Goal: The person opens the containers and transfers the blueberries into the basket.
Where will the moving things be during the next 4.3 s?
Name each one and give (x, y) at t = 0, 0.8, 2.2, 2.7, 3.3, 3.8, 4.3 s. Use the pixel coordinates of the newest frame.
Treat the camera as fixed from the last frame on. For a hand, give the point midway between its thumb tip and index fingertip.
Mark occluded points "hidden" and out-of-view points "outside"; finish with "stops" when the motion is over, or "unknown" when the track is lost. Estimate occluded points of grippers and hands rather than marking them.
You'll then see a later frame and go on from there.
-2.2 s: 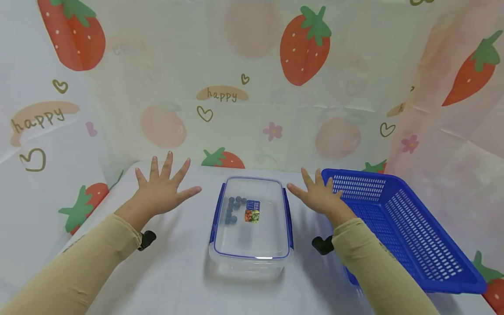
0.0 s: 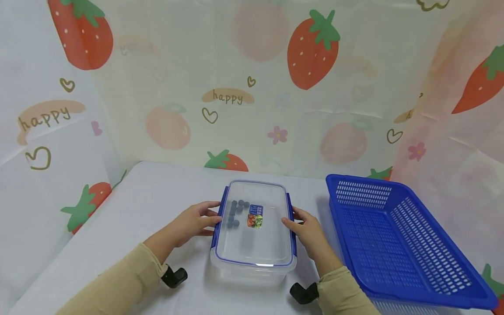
left hand: (222, 207) (220, 208) (214, 214) (216, 205) (222, 209) stops

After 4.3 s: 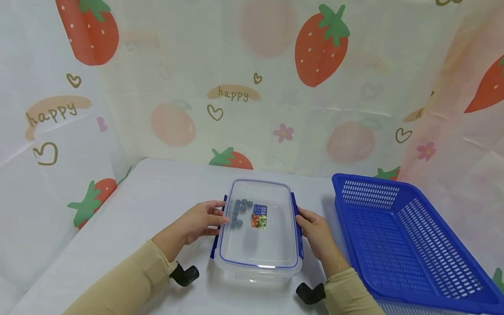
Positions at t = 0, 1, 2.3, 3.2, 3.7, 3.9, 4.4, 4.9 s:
clear plastic lid with blue rim: (259, 221) (259, 221) (260, 221) (260, 219) (262, 217) (263, 217) (265, 213) (253, 202)
left hand: (228, 207) (228, 207) (229, 211) (229, 210) (229, 209) (230, 209) (233, 206) (217, 196)
right hand: (290, 208) (291, 216) (282, 211) (285, 209) (287, 205) (289, 204) (292, 203) (284, 193)

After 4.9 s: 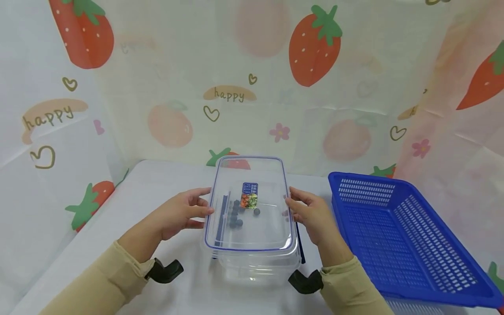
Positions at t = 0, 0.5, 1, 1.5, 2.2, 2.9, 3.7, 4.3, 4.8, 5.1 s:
clear plastic lid with blue rim: (250, 201) (209, 193) (167, 197) (142, 213) (142, 229) (147, 234) stops
left hand: (214, 196) (174, 190) (135, 196) (111, 213) (113, 226) (120, 231) (114, 226) (127, 197) (163, 187) (189, 190)
right hand: (281, 192) (246, 184) (209, 186) (185, 201) (181, 220) (183, 226) (182, 222) (176, 209) (225, 186) (253, 177)

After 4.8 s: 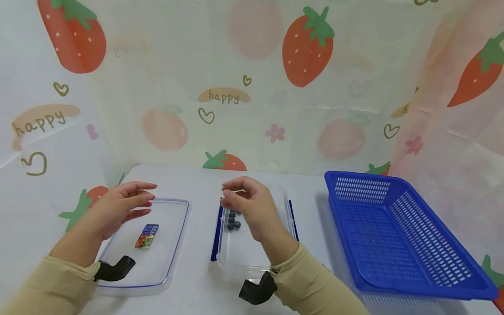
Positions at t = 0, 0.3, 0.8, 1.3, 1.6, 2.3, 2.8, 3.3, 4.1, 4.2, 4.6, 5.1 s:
left hand: (159, 190) (186, 193) (210, 204) (225, 214) (226, 216) stops
right hand: (222, 188) (249, 178) (279, 169) (283, 174) (280, 177) (256, 179) (245, 192) (247, 202) (250, 213) (251, 214) (251, 212) (247, 207)

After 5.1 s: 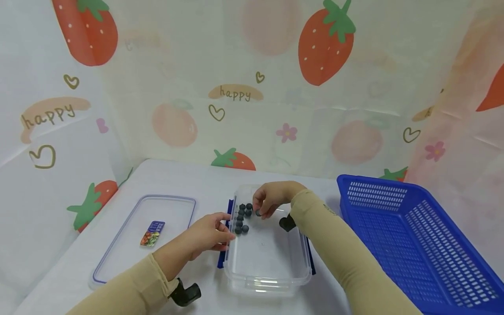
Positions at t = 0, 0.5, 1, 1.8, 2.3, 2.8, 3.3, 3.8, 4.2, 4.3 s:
blueberry: (258, 213) (267, 193) (307, 183) (366, 199) (363, 210) (370, 211) (379, 213) stops
right hand: (255, 209) (264, 191) (300, 183) (354, 197) (351, 207) (353, 205) (341, 183) (296, 179) (265, 192) (259, 196)

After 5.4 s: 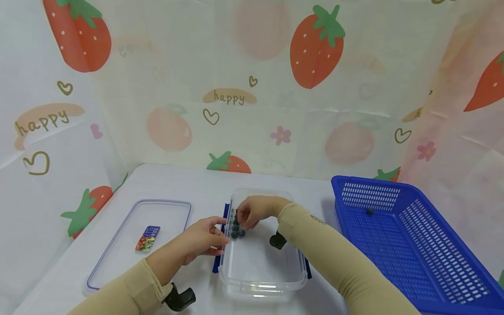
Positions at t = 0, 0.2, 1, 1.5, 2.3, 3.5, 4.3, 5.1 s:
blueberry: (242, 233) (242, 233) (242, 233) (240, 224) (291, 188) (356, 204) hidden hidden
right hand: (240, 221) (240, 224) (241, 228) (239, 218) (288, 187) (353, 197) (308, 175) (251, 199)

